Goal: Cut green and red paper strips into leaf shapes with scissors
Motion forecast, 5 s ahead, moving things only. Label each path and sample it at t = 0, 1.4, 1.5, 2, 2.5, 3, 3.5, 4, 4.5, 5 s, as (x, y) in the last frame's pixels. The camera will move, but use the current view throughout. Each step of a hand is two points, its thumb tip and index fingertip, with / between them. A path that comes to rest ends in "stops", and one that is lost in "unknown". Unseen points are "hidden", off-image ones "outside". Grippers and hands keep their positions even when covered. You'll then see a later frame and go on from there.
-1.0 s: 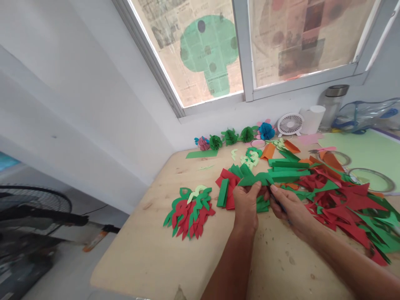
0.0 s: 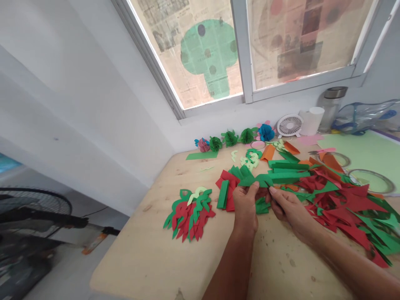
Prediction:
left hand: (261, 180)/(262, 186) (256, 180)/(249, 184) (259, 181)/(249, 184) (265, 185)/(254, 187) stops

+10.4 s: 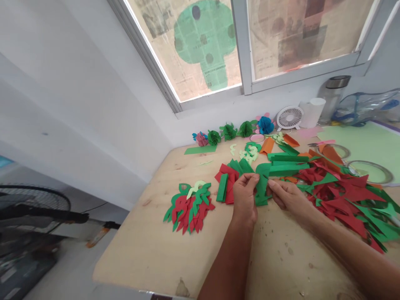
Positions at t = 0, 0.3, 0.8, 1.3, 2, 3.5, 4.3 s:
right hand: (267, 180)/(272, 197) (269, 179)/(272, 198) (269, 180)/(280, 198) (270, 179)/(281, 199) (269, 179)/(280, 198) (266, 181)/(277, 196) (267, 181)/(274, 196)

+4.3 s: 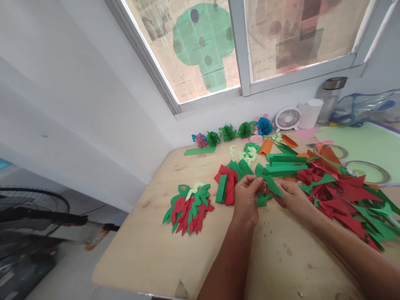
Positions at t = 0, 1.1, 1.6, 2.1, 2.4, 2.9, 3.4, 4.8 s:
small black thread scissors: hidden hidden hidden (283, 175) (293, 173) (278, 180) (278, 177) (273, 189)
folded green paper piece: (264, 178) (263, 178) (260, 175) (262, 182) (254, 178) (254, 178) (260, 178) (260, 175)
pointed green paper offcut: hidden hidden hidden (273, 191) (282, 183) hidden hidden hidden
left hand: (264, 176)/(258, 181) (261, 179)/(255, 181) (259, 177)/(253, 180) (268, 178)/(264, 184) (255, 173)/(251, 179) (253, 171)/(249, 176) (261, 179)/(255, 180) (260, 176)/(255, 178)
right hand: (265, 182)/(272, 197) (264, 183)/(272, 198) (266, 180)/(277, 195) (271, 178)/(275, 184) (279, 171)/(284, 179) (265, 185)/(269, 188) (269, 179)/(271, 188) (268, 180)/(267, 194)

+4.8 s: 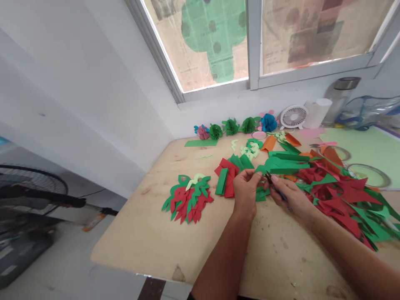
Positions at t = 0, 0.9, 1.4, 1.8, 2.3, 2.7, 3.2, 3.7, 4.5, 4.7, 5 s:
right hand: (271, 176)/(268, 190) (271, 176)/(270, 192) (270, 176)/(267, 191) (271, 176)/(269, 191) (270, 176)/(270, 192) (270, 179)/(271, 194) (271, 176)/(270, 192) (271, 176)/(276, 194) (271, 176)/(272, 192) stops

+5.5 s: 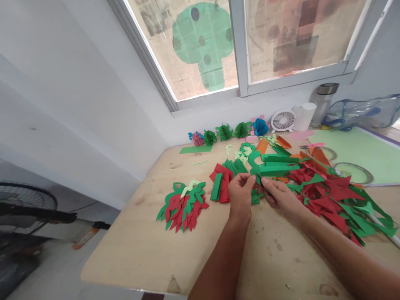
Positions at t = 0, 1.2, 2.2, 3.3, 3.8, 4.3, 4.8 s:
small black thread scissors: (264, 187) (264, 189) (263, 190) (272, 177) (277, 175) (273, 175) (266, 183)
folded green paper piece: (254, 167) (253, 169) (253, 170) (258, 172) (242, 172) (248, 168) (249, 171)
left hand: (257, 174)/(252, 179) (256, 175)/(251, 179) (255, 176)/(251, 179) (261, 176)/(258, 181) (244, 170)/(242, 176) (250, 171)/(248, 177) (254, 174)/(250, 178)
right hand: (261, 179)/(261, 194) (260, 179)/(265, 196) (259, 180)/(268, 195) (260, 184)/(266, 186) (263, 177)/(269, 184) (265, 177)/(264, 179) (261, 184)/(262, 194)

